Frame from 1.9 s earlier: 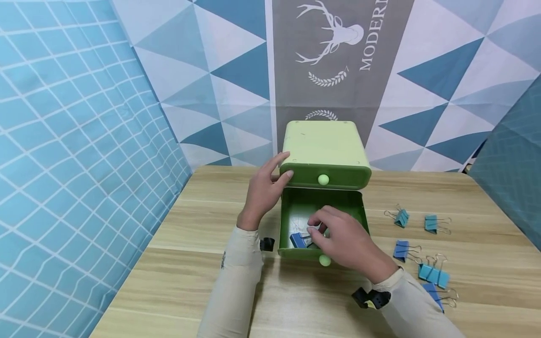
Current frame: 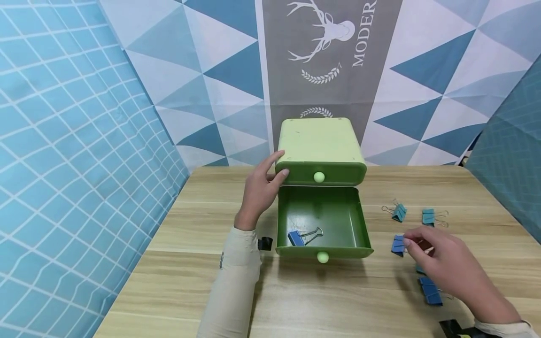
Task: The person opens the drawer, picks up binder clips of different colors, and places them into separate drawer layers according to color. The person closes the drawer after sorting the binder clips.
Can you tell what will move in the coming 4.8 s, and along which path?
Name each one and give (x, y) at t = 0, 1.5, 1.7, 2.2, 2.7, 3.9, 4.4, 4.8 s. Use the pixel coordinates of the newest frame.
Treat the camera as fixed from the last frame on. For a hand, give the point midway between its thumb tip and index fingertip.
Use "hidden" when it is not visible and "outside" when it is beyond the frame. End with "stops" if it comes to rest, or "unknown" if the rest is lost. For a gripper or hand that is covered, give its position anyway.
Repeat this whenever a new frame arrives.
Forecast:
blue binder clip: (399, 245) (403, 246) (401, 246) (396, 247) (397, 246) (387, 230) (380, 222) (362, 222)
right hand: (401, 241) (412, 244) (410, 247) (403, 244) (403, 237) (397, 217) (389, 209) (370, 209)

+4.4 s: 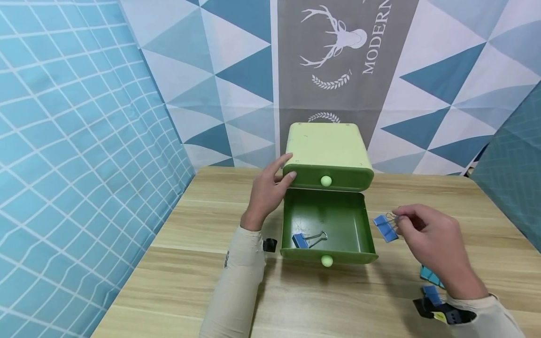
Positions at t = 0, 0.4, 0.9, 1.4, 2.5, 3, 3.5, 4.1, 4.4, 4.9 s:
blue binder clip: (387, 227) (369, 227) (346, 232) (333, 241) (327, 246) stops
right hand: (396, 215) (378, 214) (348, 222) (330, 232) (338, 228) (366, 231) (387, 244) (412, 257) (421, 266) (428, 275)

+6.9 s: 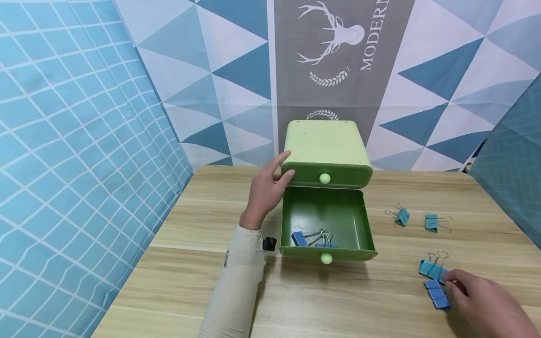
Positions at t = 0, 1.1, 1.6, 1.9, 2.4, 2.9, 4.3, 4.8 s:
blue binder clip: (438, 295) (420, 269) (410, 255) (400, 241) (372, 225) (343, 220) (316, 216) (313, 215)
right hand: (443, 287) (430, 257) (422, 243) (411, 229) (384, 214) (354, 210) (326, 210) (329, 215)

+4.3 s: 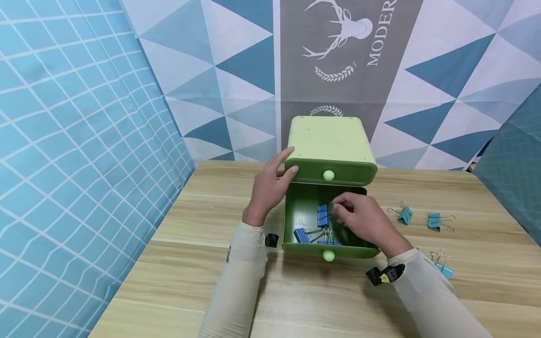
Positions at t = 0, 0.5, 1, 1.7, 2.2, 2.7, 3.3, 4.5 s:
green drawer with round knob: (329, 224) (329, 224) (329, 224) (329, 224) (329, 224) (329, 224) (328, 209) (326, 194)
right hand: (330, 208) (333, 213) (332, 234) (338, 253) (324, 266) (318, 265) (317, 239) (318, 209)

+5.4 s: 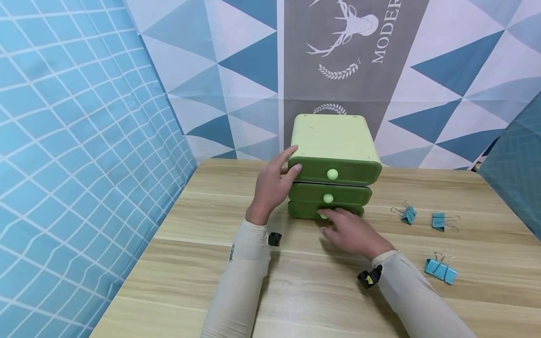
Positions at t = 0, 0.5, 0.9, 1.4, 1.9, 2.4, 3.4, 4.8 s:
green drawer with round knob: (324, 210) (324, 210) (324, 214) (325, 213) (324, 212) (326, 209) (326, 211) (327, 233)
right hand: (316, 222) (315, 223) (315, 220) (315, 219) (319, 218) (319, 210) (317, 222) (317, 270)

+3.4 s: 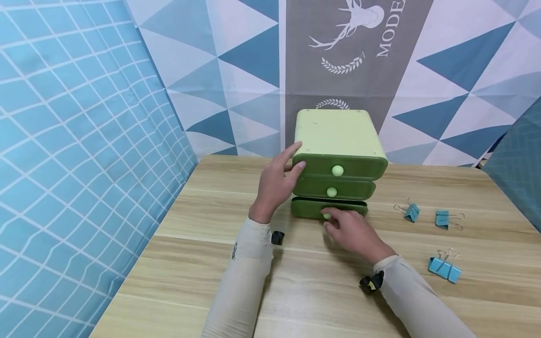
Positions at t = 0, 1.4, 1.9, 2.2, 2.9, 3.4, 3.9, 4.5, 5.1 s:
green drawer with round knob: (329, 209) (330, 232) stops
right hand: (319, 220) (319, 269) (328, 278) (346, 279) (371, 270) (385, 256) (410, 247) (431, 243) (448, 253)

